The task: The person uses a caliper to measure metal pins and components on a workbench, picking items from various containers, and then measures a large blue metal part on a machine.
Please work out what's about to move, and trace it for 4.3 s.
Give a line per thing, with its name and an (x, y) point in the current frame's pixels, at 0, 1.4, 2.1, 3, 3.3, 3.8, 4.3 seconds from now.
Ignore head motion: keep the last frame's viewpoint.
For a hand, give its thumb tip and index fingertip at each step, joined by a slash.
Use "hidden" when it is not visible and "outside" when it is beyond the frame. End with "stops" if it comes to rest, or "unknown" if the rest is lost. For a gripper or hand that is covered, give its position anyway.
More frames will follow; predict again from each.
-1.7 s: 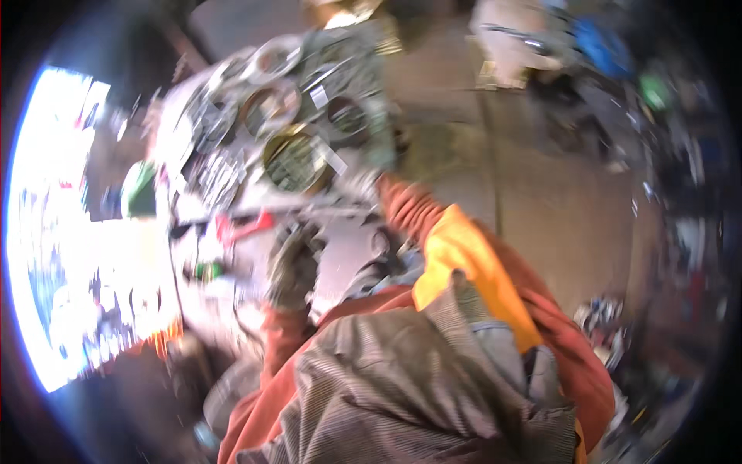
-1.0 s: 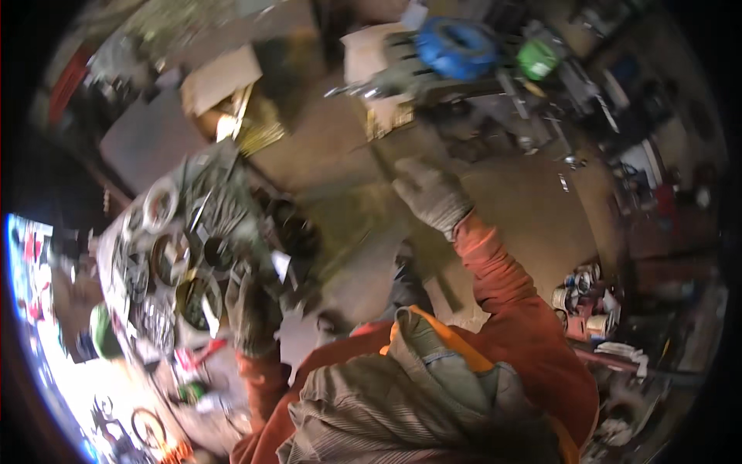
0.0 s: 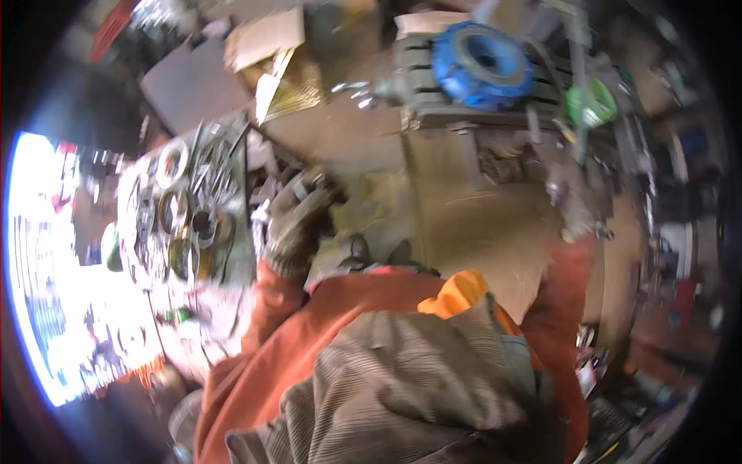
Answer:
steel vernier caliper: (579, 81) (281, 184) (280, 186) (291, 180) (291, 178) (279, 175) (281, 178)
left hand: (330, 190)/(334, 180) (301, 219)/(304, 200) (303, 225)/(302, 205) (308, 218)/(307, 198) stops
right hand: (571, 151)/(565, 144) (348, 191)/(339, 161) (346, 198)/(339, 166) (357, 188)/(347, 158) (356, 186)/(347, 155) (345, 190)/(340, 158) (344, 195)/(342, 162)

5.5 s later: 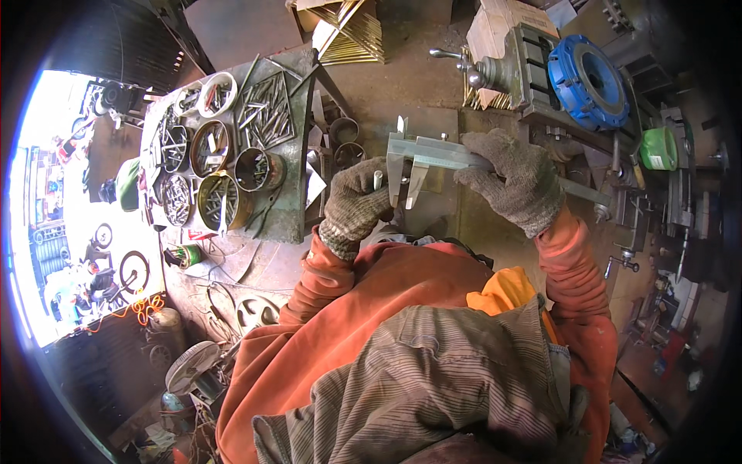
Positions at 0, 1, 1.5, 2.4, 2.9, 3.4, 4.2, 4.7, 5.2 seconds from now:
steel vernier caliper: (442, 154) (328, 204) (253, 261) (220, 230) (222, 228) (222, 228) (227, 228) (230, 230) (233, 230)
short silver metal pin: (378, 180) (216, 266) (188, 232) (176, 202) hidden hidden hidden hidden hidden
thin metal pin: (405, 181) (230, 262) (194, 230) hidden hidden hidden hidden hidden hidden
left hand: (401, 191)/(399, 167) (221, 258)/(221, 251) (190, 229)/(197, 226) (179, 207)/(179, 201) (182, 210)/(179, 199) (178, 208)/(176, 200) (187, 207)/(188, 195) (185, 218)/(187, 205) (185, 205)/(185, 187)
right hand: (460, 180)/(469, 144) (345, 216)/(338, 197) (254, 273)/(261, 258) (219, 240)/(222, 240) (220, 237)/(225, 233) (218, 236)/(226, 229) (223, 238)/(232, 234) (228, 241)/(233, 239) (230, 243)/(236, 237)

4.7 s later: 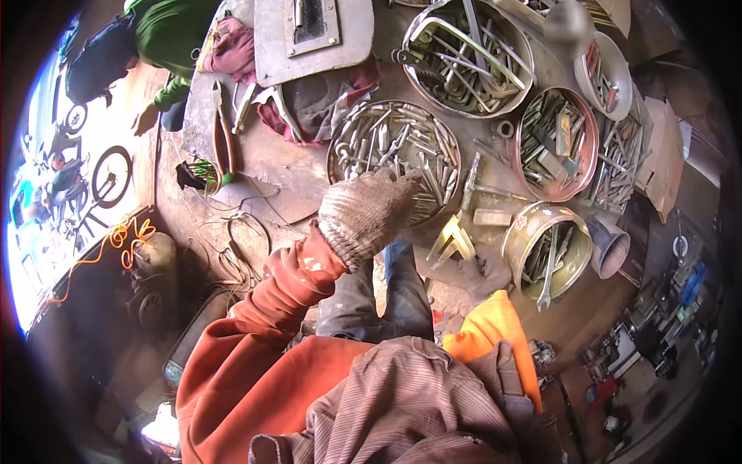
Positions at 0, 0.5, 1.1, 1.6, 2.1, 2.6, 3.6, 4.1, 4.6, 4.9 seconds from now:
steel vernier caliper: (460, 240) (462, 241) (464, 241) (469, 236) (470, 234) (470, 232) (459, 260) (455, 274) (439, 288) (428, 291)
small steel bit: hidden hidden hidden hidden (360, 128) (354, 122) (378, 281) (379, 276) (367, 274) (358, 270)
left hand: (403, 207)/(414, 179) (415, 181)/(418, 134) (411, 199)/(409, 178) (429, 205)/(423, 163) (357, 139)/(352, 128) (361, 137)/(358, 133) (381, 298)/(405, 269) (384, 287)/(405, 253) (368, 286)/(387, 259) (361, 284)/(377, 253)
right hand: (463, 265)/(464, 257) (461, 266)/(465, 254) (462, 265)/(466, 257) (470, 260)/(474, 252) (469, 258)/(471, 252) (469, 256)/(471, 256) (473, 311)/(504, 265) (464, 321)/(498, 276) (460, 324)/(487, 290) (453, 328)/(455, 314)

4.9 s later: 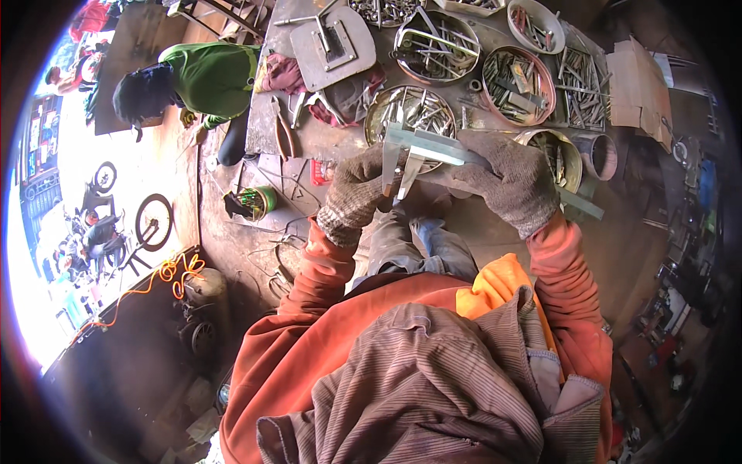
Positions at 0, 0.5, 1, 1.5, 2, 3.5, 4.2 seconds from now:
steel vernier caliper: (438, 148) (440, 140) (473, 177) (482, 177) (480, 175) (470, 240) (476, 267)
small steel bit: (398, 171) (390, 173) (369, 111) hidden hidden hidden hidden
left hand: (401, 174)/(407, 160) (396, 178)/(397, 167) (369, 125)/(365, 113) (384, 147)/(371, 133) (386, 160)/(380, 148) (412, 146)/(417, 137) (407, 144)/(407, 136)
right hand: (466, 177)/(459, 159) (465, 164)/(471, 136) (480, 196)/(483, 190) (486, 195)/(487, 190) (484, 193)/(486, 188) (472, 256)/(474, 252) (472, 278)/(476, 273)

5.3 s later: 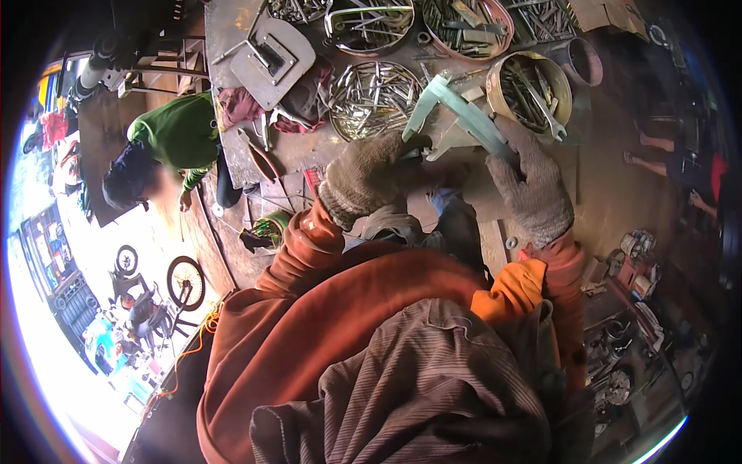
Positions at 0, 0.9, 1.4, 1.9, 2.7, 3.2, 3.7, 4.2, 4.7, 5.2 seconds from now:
steel vernier caliper: (473, 118) (485, 131) (464, 123) (467, 121) (468, 122) (474, 121) (458, 120) (450, 180) hidden hidden
left hand: (415, 164)/(422, 145) (382, 154)/(385, 140) (368, 129)/(369, 117) (374, 138)/(378, 125) (387, 118)/(380, 88) (381, 115)/(364, 92) (364, 130)/(359, 113) (384, 127)/(380, 134) (432, 115)/(434, 122) (402, 132)/(409, 121)
right hand: (492, 159)/(500, 123) (495, 166)/(503, 138) (468, 140)/(473, 139) (471, 132)/(477, 137) (472, 135)/(477, 140) (475, 134)/(481, 139) (463, 135)/(471, 129) (455, 199)/(457, 189) (468, 279)/(469, 276) (471, 251)/(473, 250)

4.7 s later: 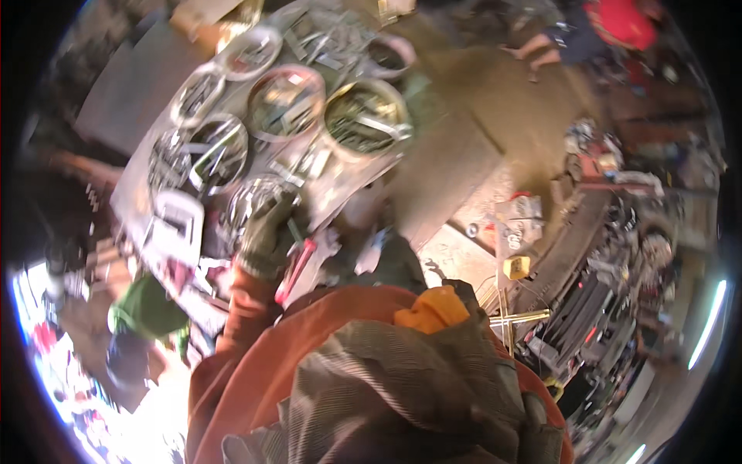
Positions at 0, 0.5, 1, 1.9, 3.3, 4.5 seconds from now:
steel vernier caliper: hidden hidden hidden (338, 190) (405, 232) (372, 201)
long steel bit: hidden (288, 239) (264, 259) (272, 204) (373, 156) (287, 184)
left hand: (295, 203)/(302, 206) (285, 230)/(287, 217) (259, 251)/(259, 243) (271, 202)/(272, 185) (377, 170)/(379, 161) (296, 189)/(297, 192)
right hand: (443, 291)/(443, 288) (423, 271)/(426, 268) (420, 257)/(425, 250) (344, 204)/(349, 198) (411, 246)/(416, 238) (383, 214)/(384, 203)

